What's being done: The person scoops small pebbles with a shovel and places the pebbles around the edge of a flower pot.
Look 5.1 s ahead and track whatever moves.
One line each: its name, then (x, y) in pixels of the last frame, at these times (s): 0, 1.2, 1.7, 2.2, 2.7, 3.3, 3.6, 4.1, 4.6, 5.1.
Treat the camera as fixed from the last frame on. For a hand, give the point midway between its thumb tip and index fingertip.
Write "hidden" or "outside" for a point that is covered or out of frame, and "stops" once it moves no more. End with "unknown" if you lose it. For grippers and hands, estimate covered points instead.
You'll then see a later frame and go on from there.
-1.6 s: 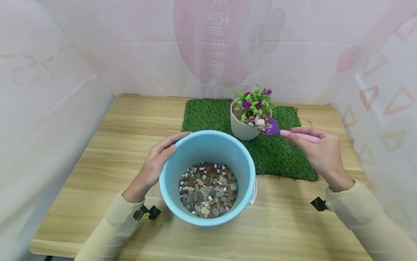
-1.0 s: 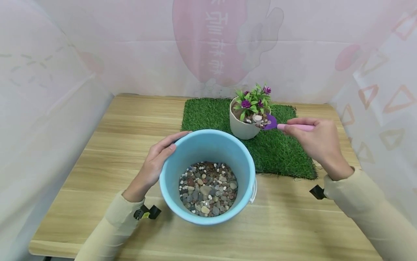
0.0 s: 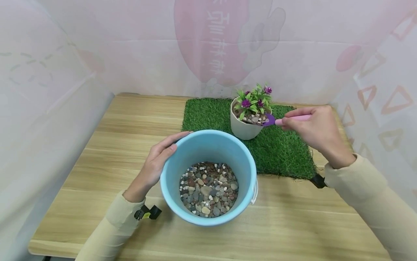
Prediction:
purple shovel with pink handle: (276, 122) (272, 118) (271, 115) (272, 111) (273, 111) (272, 112) (274, 114) (273, 113) (271, 115) (269, 115)
right hand: (275, 119) (272, 114) (271, 110) (272, 104) (274, 102) (273, 105) (274, 108) stops

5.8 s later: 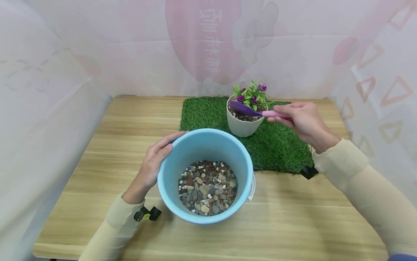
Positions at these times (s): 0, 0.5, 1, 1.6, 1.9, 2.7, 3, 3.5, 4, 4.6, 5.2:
purple shovel with pink handle: (263, 114) (272, 116) (284, 115) (291, 116) (294, 116) (291, 120) (278, 129) (256, 141) (242, 157) (230, 174) (223, 182)
right hand: (264, 108) (275, 111) (284, 108) (291, 118) (295, 121) (297, 124) (289, 135) (263, 146) (244, 162) (230, 177) (220, 185)

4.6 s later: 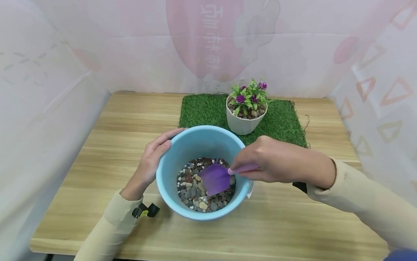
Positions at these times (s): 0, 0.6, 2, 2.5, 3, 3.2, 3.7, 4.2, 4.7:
purple shovel with pink handle: (230, 172) (222, 180) (211, 175) (211, 179) (204, 180) (206, 179) (209, 174) (216, 166) (228, 160)
scoop of small pebbles: hidden hidden hidden hidden (188, 193) (188, 193) (184, 190) (184, 182) (196, 169)
right hand: (230, 175) (219, 182) (205, 179) (204, 180) (198, 183) (201, 180) (209, 174) (220, 165) (234, 159)

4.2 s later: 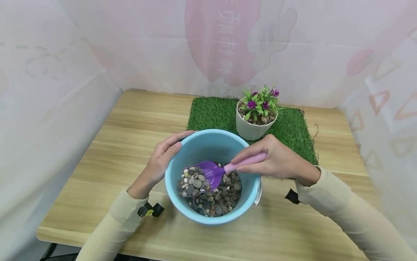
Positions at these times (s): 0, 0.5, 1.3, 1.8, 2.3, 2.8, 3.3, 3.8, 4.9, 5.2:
purple shovel with pink handle: (225, 169) (238, 163) (252, 161) (261, 158) (275, 154) (288, 148) (294, 142) (298, 141) (297, 134) (295, 131)
scoop of small pebbles: (194, 182) (206, 171) (219, 163) (228, 158) (241, 151) (253, 143) (260, 135) (267, 132) (270, 125) (270, 122)
right hand: (229, 168) (244, 163) (258, 161) (269, 160) (283, 154) (297, 149) (301, 144) (303, 143) (301, 136) (299, 133)

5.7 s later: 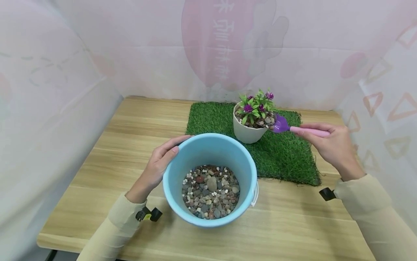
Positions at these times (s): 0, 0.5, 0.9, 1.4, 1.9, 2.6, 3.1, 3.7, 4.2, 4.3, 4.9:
purple shovel with pink handle: (291, 129) (290, 125) (288, 121) (288, 117) (287, 114) (288, 112) (288, 110) (281, 108) (278, 107) (277, 105) (277, 101)
right hand: (292, 130) (290, 125) (286, 122) (284, 119) (283, 117) (283, 114) (282, 112) (278, 112) (274, 111) (273, 110) (275, 107)

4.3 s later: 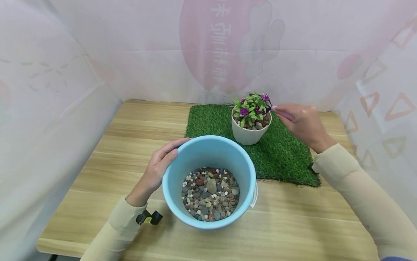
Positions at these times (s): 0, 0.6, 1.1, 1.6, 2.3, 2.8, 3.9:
purple shovel with pink handle: (273, 107) (273, 103) (272, 101) (272, 101) (278, 100) (296, 89) (281, 124)
right hand: (269, 112) (271, 109) (271, 105) (271, 105) (276, 106) (296, 97) (291, 133)

